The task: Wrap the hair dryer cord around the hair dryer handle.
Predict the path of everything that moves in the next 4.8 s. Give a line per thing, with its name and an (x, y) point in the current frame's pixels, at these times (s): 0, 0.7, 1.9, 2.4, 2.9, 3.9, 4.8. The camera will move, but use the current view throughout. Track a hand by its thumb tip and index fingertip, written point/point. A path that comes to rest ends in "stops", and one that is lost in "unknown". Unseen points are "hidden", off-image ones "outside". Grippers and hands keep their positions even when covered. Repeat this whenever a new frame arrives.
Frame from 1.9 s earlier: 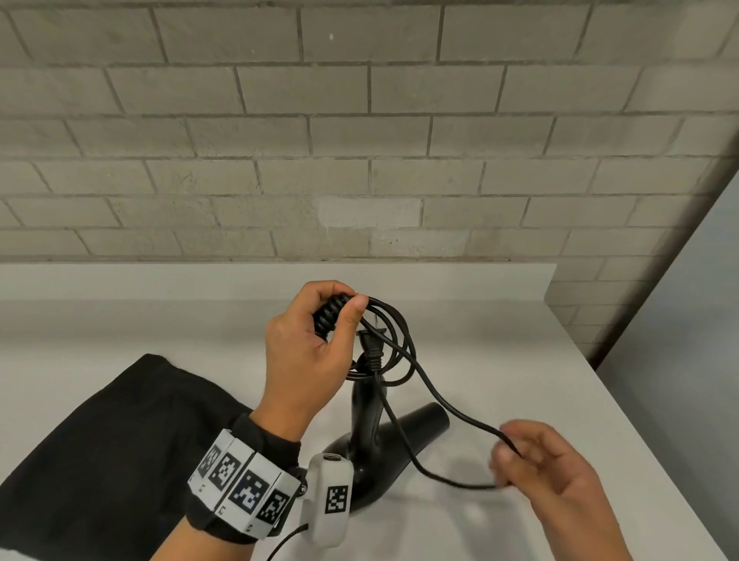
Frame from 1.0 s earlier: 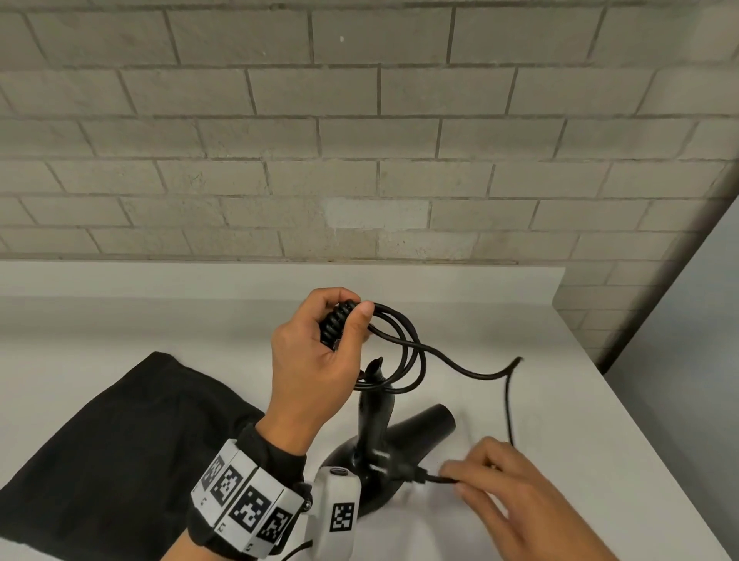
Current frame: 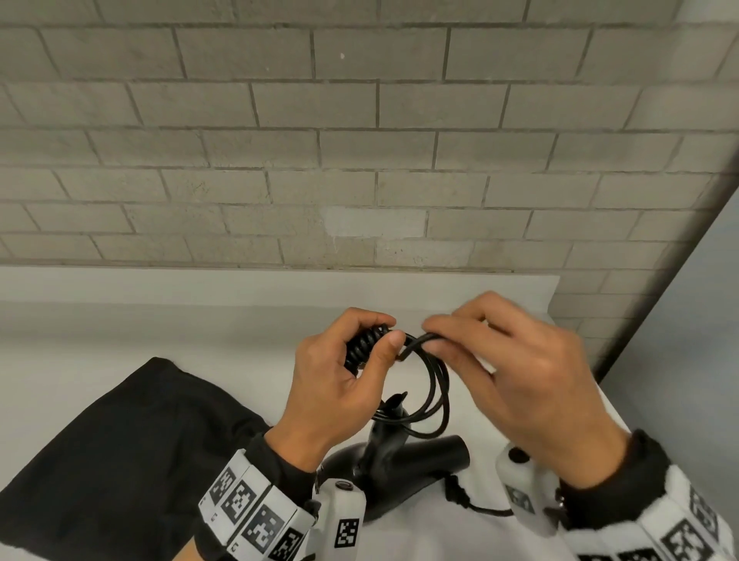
left hand: (396, 331)/(393, 321) (400, 347)/(393, 338) (391, 324)/(393, 311) (388, 320)/(384, 308) (398, 321)/(388, 312) (363, 310)/(359, 306) (389, 319)/(382, 315)
right hand: (431, 338)/(430, 323) (407, 334)/(403, 335) (415, 363)/(409, 376) (432, 370)/(428, 382) (466, 353)/(450, 385) (480, 502)/(463, 512) (391, 445)/(417, 400)

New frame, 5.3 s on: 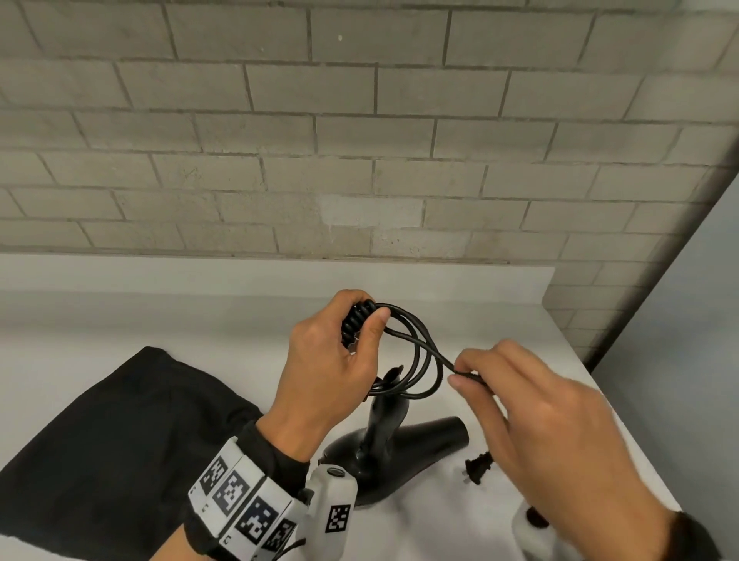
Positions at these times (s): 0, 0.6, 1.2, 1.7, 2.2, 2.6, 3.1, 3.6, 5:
black hair dryer with cord: (381, 434) (394, 455) (394, 450) (392, 440) (393, 439) (392, 442) (391, 432) (389, 430) (393, 438)
left hand: (384, 311)/(377, 308) (428, 357)/(413, 344) (396, 335)/(390, 323) (400, 324)/(398, 304) (403, 325)/(397, 308) (402, 323)/(393, 308) (396, 315)/(387, 299) (385, 308)/(374, 293) (395, 320)/(385, 306)
right hand: (458, 378)/(459, 378) (441, 257)/(441, 266) (436, 356)/(402, 363) (405, 400)/(401, 379) (407, 394)/(448, 363) (415, 380)/(414, 374) (438, 361)/(432, 389) (472, 374)/(465, 401) (410, 443)/(427, 395)

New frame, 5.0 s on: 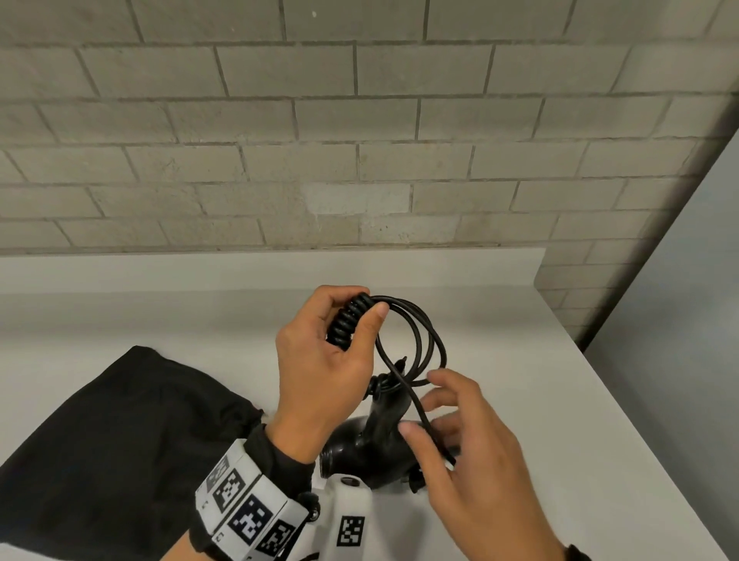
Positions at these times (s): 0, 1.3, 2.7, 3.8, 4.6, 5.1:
black hair dryer with cord: (381, 428) (384, 443) (387, 429) (384, 418) (379, 424) (380, 430)
left hand: (379, 308)/(368, 294) (401, 332)/(393, 327) (393, 309)/(393, 295) (385, 304)/(377, 283) (374, 308)/(368, 289) (385, 317)/(379, 295)
right hand: (400, 432)/(414, 383) (410, 316)/(395, 314) (404, 355)/(400, 355) (437, 362)/(435, 375) (536, 394)/(492, 405) (422, 423)/(429, 402)

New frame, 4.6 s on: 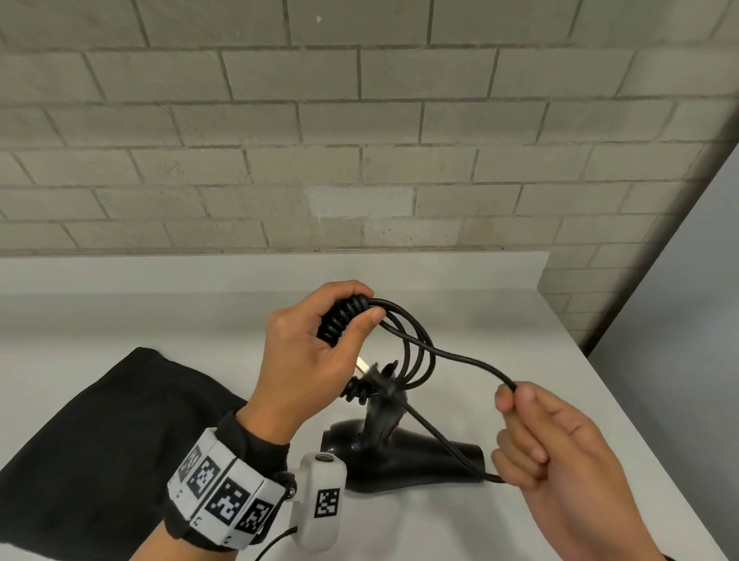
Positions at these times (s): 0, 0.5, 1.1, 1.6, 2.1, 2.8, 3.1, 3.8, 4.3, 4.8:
black hair dryer with cord: (380, 430) (382, 436) (384, 454) (387, 456) (389, 445) (392, 433) (391, 432) (385, 425) (388, 430) (388, 435)
left hand: (376, 313)/(370, 293) (387, 322)/(382, 299) (422, 374)/(400, 330) (406, 349)/(384, 306) (399, 330)/(396, 313) (401, 316)/(399, 296) (405, 325)/(400, 298) (390, 324)/(376, 300) (387, 322)/(376, 304) (385, 330)/(376, 311)
right hand: (539, 402)/(494, 412) (423, 430)/(430, 408) (441, 288)/(439, 292) (414, 317)/(404, 316) (398, 381)/(398, 363) (407, 364)/(413, 348) (409, 363)/(401, 376) (432, 361)/(421, 365) (429, 405)/(454, 402) (504, 367)/(463, 346)

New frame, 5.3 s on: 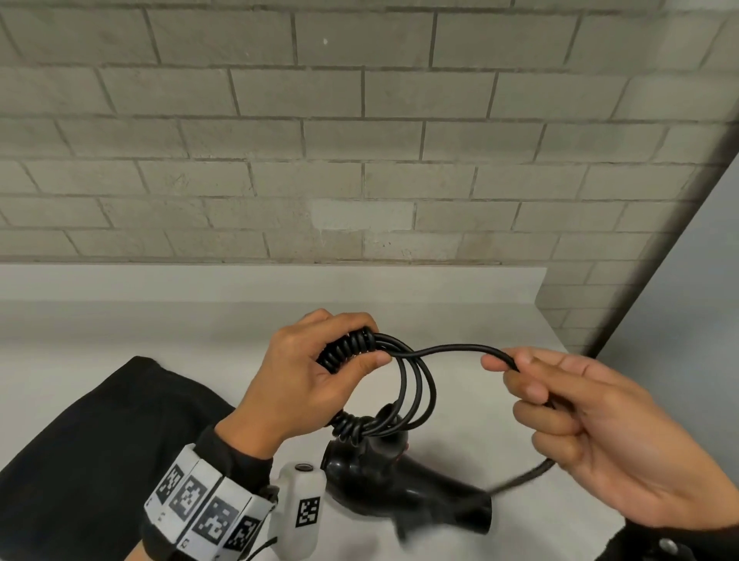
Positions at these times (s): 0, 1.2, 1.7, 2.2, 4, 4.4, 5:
black hair dryer with cord: (383, 456) (388, 473) (391, 471) (391, 475) hidden hidden hidden
left hand: (384, 355)/(379, 335) (396, 354)/(393, 362) stops
right hand: (521, 357)/(482, 367) (416, 334)/(411, 348) (416, 398)/(412, 389) (443, 359)/(438, 340) unknown

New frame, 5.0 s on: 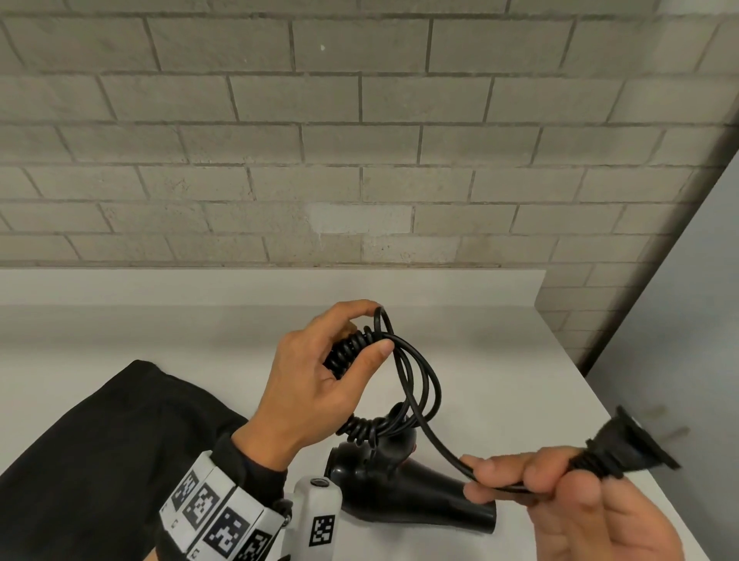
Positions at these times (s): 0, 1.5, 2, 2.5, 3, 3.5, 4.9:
black hair dryer with cord: hidden (389, 478) (386, 477) (389, 475) (371, 482) (384, 471) (387, 490)

